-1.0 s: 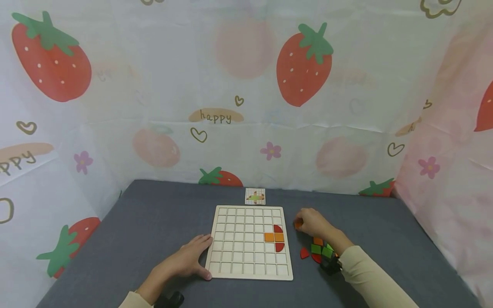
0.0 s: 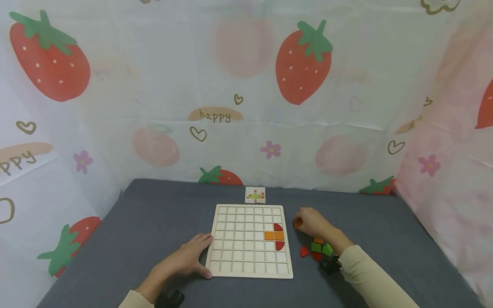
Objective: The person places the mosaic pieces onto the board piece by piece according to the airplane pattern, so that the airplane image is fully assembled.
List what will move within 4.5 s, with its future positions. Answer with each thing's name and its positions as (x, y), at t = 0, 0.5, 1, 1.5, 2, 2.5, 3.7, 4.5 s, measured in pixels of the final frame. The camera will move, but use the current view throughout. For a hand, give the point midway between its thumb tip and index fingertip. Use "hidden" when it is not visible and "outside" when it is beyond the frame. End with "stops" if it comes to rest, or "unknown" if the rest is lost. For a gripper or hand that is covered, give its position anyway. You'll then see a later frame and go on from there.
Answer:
orange square tile: (298, 222) (297, 224) (293, 230) (287, 234) (279, 236) (273, 240) (268, 244) (268, 244)
right hand: (290, 221) (289, 223) (286, 226) (280, 229) (273, 231) (266, 235) (262, 239) (262, 240)

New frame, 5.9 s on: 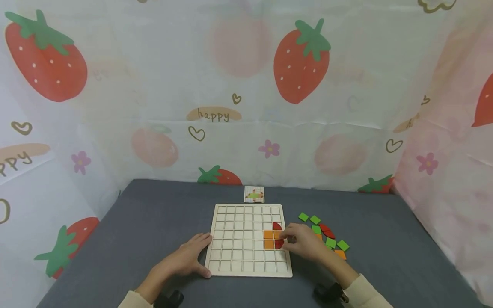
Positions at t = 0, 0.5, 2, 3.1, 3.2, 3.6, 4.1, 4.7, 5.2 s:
green square tile: (343, 245) hidden hidden (343, 244) (342, 243) (337, 238) (321, 230) (298, 226) (280, 227)
right hand: (276, 237) (300, 233) (330, 238) (331, 239) (331, 239) (326, 233) (310, 226) (290, 222) (273, 223)

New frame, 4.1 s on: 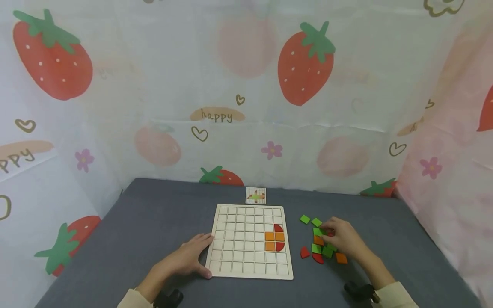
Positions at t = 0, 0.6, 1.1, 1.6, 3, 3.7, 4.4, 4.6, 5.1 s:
green square tile: (323, 233) (300, 228) (282, 229) (267, 230) (258, 233) stops
right hand: (311, 228) (291, 224) (274, 225) (260, 226) (253, 230) (265, 222) (285, 212) (288, 211) (293, 212)

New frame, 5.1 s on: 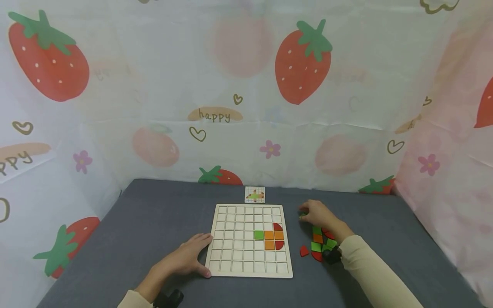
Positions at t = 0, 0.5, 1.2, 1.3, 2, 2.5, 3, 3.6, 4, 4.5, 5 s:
green square tile: hidden (302, 216) (302, 216) (302, 216) (299, 218) (294, 222) (289, 224) (280, 229) (271, 231) (261, 237) (259, 241)
right hand: (292, 211) (295, 212) (295, 212) (295, 212) (292, 214) (287, 218) (282, 219) (273, 224) (265, 226) (256, 233) (253, 237)

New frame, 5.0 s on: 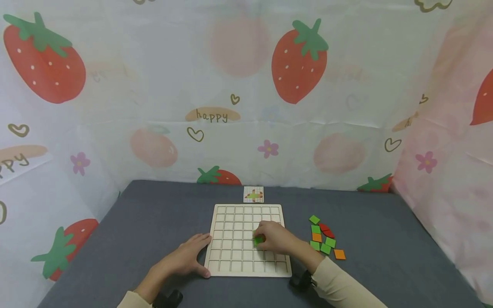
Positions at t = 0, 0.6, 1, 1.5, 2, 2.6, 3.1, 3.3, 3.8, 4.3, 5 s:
right hand: (252, 237) (251, 238) (255, 233) (271, 218) (290, 209) (303, 213) stops

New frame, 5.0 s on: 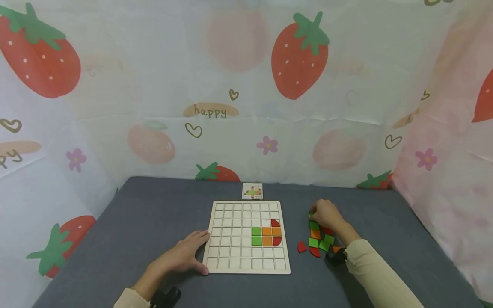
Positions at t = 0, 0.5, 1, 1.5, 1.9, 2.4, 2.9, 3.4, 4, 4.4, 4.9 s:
green square tile: (311, 216) (302, 215) (278, 213) (258, 220) (250, 225) (245, 229) stops
right hand: (302, 212) (295, 211) (271, 211) (251, 218) (244, 223) (241, 226) (241, 226) (263, 219) (296, 227) (309, 231) (316, 235)

